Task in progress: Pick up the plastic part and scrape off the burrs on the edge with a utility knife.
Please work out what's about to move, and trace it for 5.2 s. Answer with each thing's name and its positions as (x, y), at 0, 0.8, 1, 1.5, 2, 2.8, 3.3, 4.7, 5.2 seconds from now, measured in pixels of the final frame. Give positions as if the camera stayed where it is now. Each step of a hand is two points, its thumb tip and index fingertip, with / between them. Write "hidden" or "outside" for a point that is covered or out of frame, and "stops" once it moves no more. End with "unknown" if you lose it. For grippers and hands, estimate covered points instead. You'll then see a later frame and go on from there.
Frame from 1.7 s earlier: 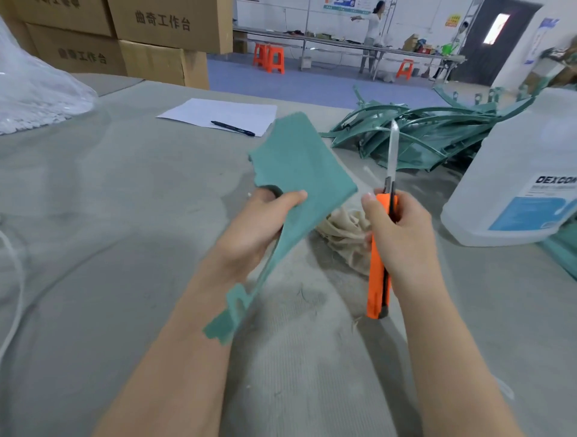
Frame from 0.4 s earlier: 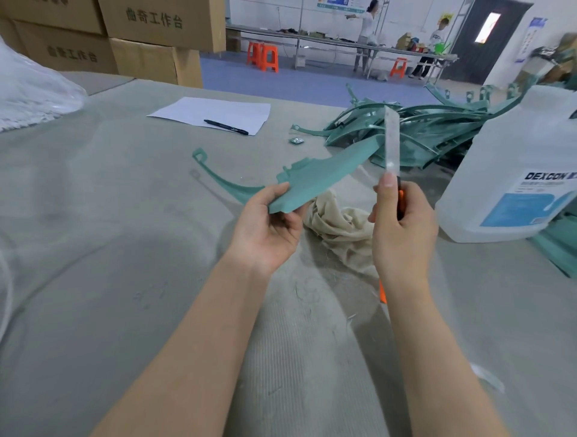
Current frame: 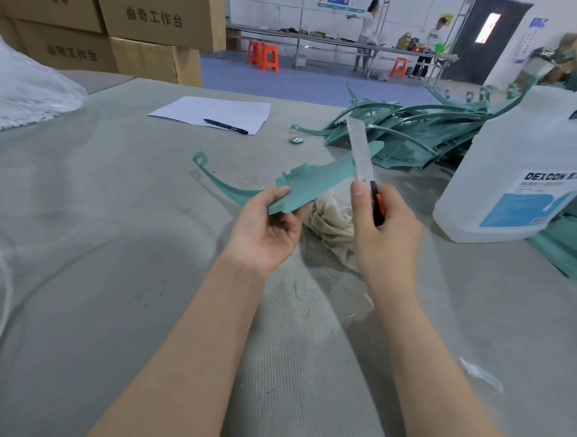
green plastic part: (309, 180) (297, 174) (309, 174) (306, 174) (306, 176) (292, 172) (293, 172) (280, 168) (274, 164)
orange utility knife: (375, 204) (384, 202) (400, 201) (395, 201) (393, 202) (343, 214) (359, 209) (350, 214) (309, 234)
left hand: (294, 191)/(300, 188) (279, 186)/(283, 182) (287, 186)/(290, 183) (285, 186)/(286, 183) (284, 186)/(287, 183) (276, 183)/(278, 179) (274, 180)/(276, 177) (262, 170)/(261, 169) (255, 175)/(257, 173)
right hand: (357, 182)/(358, 207) (364, 179)/(365, 197) (385, 177)/(381, 201) (382, 174)/(373, 203) (377, 174)/(371, 204) (317, 196)/(324, 208) (337, 188)/(339, 206) (325, 195)/(330, 216) (273, 222)/(289, 236)

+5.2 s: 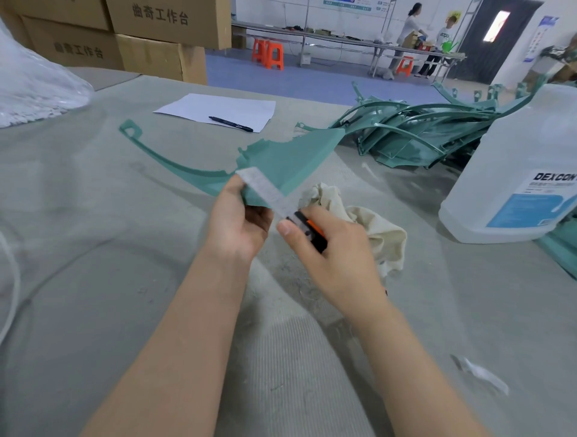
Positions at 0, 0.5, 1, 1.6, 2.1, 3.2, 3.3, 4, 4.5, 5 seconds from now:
green plastic part: (279, 162) (282, 166) (279, 160) (286, 162) (289, 166) (293, 170) (300, 169) (310, 175) (309, 176) (293, 174)
orange utility knife: (314, 232) (350, 215) (322, 227) (374, 204) (355, 212) (355, 208) (373, 205) (392, 196) (387, 197) (335, 215)
left hand: (260, 173)/(262, 171) (267, 170)/(267, 169) (261, 171)/(265, 170) (271, 172)/(270, 171) (274, 171)/(274, 170) (280, 168)/(283, 163) (282, 168)/(286, 164) (291, 182)/(295, 179) (289, 184)/(291, 180) (281, 183)/(283, 180)
right hand: (278, 220)/(294, 234) (325, 194)/(331, 214) (289, 211)/(306, 234) (352, 181)/(349, 199) (328, 190)/(334, 212) (322, 189)/(338, 213) (344, 181)/(358, 208) (379, 177)/(375, 191) (373, 179)/(368, 200) (311, 200)/(315, 207)

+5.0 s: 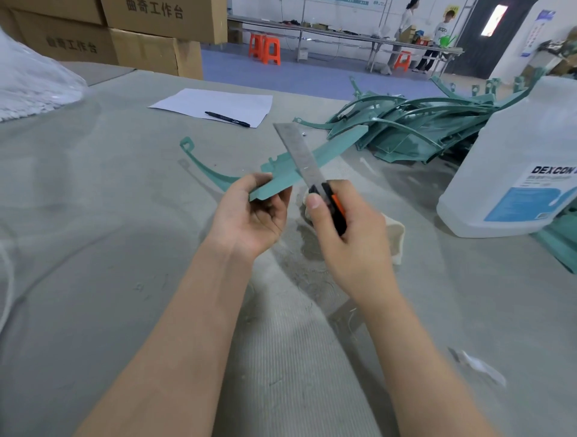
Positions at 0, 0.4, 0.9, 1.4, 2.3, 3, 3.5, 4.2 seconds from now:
green plastic part: (290, 169) (297, 162) (290, 165) (291, 158) (283, 162) (272, 165) (276, 161) (283, 150)
orange utility knife: (334, 210) (356, 201) (339, 208) (321, 216) (307, 224) (320, 215) (331, 210) (307, 223)
left hand: (278, 178)/(280, 175) (277, 175)/(281, 169) (276, 174)/(280, 171) (265, 177)/(270, 171) (262, 179)/(269, 174) (264, 175)/(273, 170) (266, 169)/(273, 164) (270, 172)/(268, 166)
right hand: (309, 195)/(313, 202) (334, 183)/(332, 191) (316, 191)/(320, 201) (297, 201)/(299, 203) (281, 212)/(284, 211) (296, 200)/(298, 200) (308, 193)/(309, 196) (280, 211)/(281, 210)

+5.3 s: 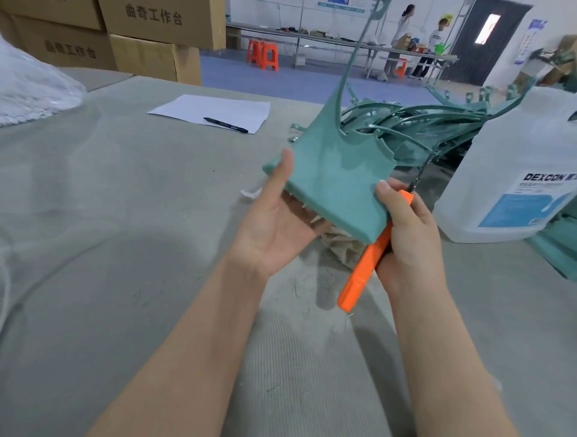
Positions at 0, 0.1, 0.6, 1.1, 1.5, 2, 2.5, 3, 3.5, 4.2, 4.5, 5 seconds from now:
green plastic part: (338, 173) (326, 177) (302, 183) (300, 183) (291, 183) (285, 172) (293, 175) (287, 176) (301, 176) (288, 181) (284, 180) (275, 178)
orange utility knife: (385, 234) (373, 237) (389, 207) (373, 211) (354, 217) (319, 239) (369, 209) (338, 224) (382, 206) (350, 217) (335, 227) (336, 222)
left hand: (296, 151)/(328, 159) (327, 172)/(340, 172) (293, 182)/(295, 181) (291, 183)/(296, 179) (285, 180)/(288, 179) (276, 180)/(281, 171) (282, 177)/(285, 173) (282, 175)/(285, 175) (290, 178)/(294, 174) (284, 180)/(289, 178) (280, 179)/(283, 179) (270, 179)/(278, 176)
right hand: (372, 186)/(378, 183) (357, 188)/(359, 187) (374, 179)/(367, 209) (350, 188)/(356, 220) (328, 198)/(335, 230) (282, 227)/(300, 251) (353, 183)/(344, 209) (321, 196)/(322, 229) (365, 180)/(361, 212) (324, 196)/(329, 227) (315, 199)/(321, 232) (307, 200)/(310, 224)

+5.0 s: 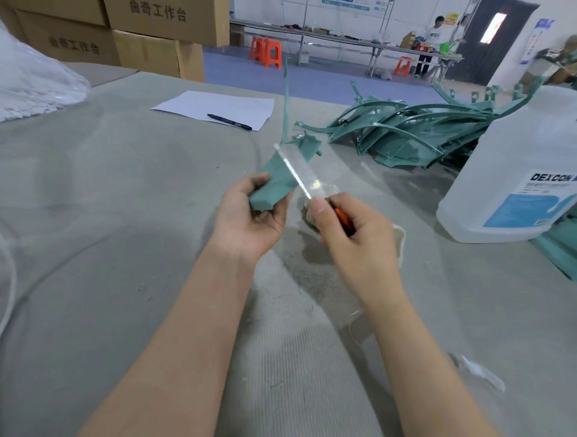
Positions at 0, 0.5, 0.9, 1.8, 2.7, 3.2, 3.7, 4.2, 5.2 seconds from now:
green plastic part: (279, 175) (288, 173) (284, 166) (284, 170) (221, 149) (335, 169) (223, 147) (270, 153) (262, 155)
orange utility knife: (341, 220) (342, 216) (317, 232) (341, 217) (336, 219) (345, 232) (338, 263) (341, 264) (337, 309)
left hand: (274, 176)/(282, 173) (284, 177)/(294, 181) (276, 180)/(288, 174) (277, 170)/(286, 170) (219, 153)/(225, 146) (318, 173)/(336, 164) (224, 151)/(221, 138) (267, 157)/(272, 148) (258, 158)/(260, 155)
right hand: (312, 197)/(314, 222) (320, 193)/(324, 220) (282, 215)/(299, 239) (321, 193)/(321, 219) (313, 211)/(323, 204) (319, 226)/(327, 231) (310, 246)/(318, 254) (312, 224)/(324, 244) (360, 216)/(346, 213)

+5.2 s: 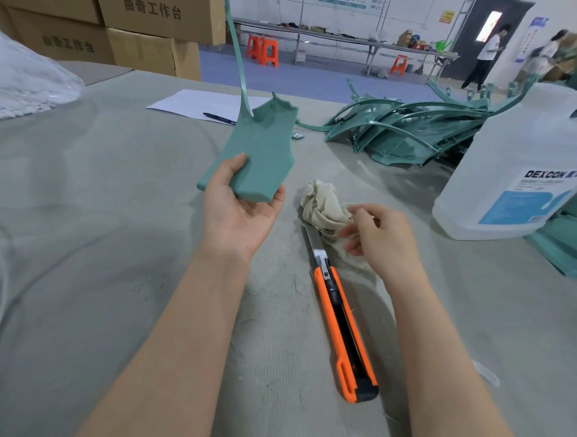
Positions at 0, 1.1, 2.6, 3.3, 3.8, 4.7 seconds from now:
green plastic part: (257, 153) (256, 156) (269, 169) stops
orange utility knife: (336, 306) (336, 306) (332, 218) (302, 232) (326, 214) (293, 243)
left hand: (254, 156)/(255, 153) (252, 160)/(254, 157) (266, 169)/(267, 168) (258, 173)/(265, 171) (262, 170)/(270, 169) (256, 171)/(267, 168)
right hand: (356, 214)/(342, 211) (328, 233)/(339, 253) (331, 189)/(328, 227) (288, 211)/(296, 241) (324, 190)/(322, 227) (274, 223)/(281, 249)

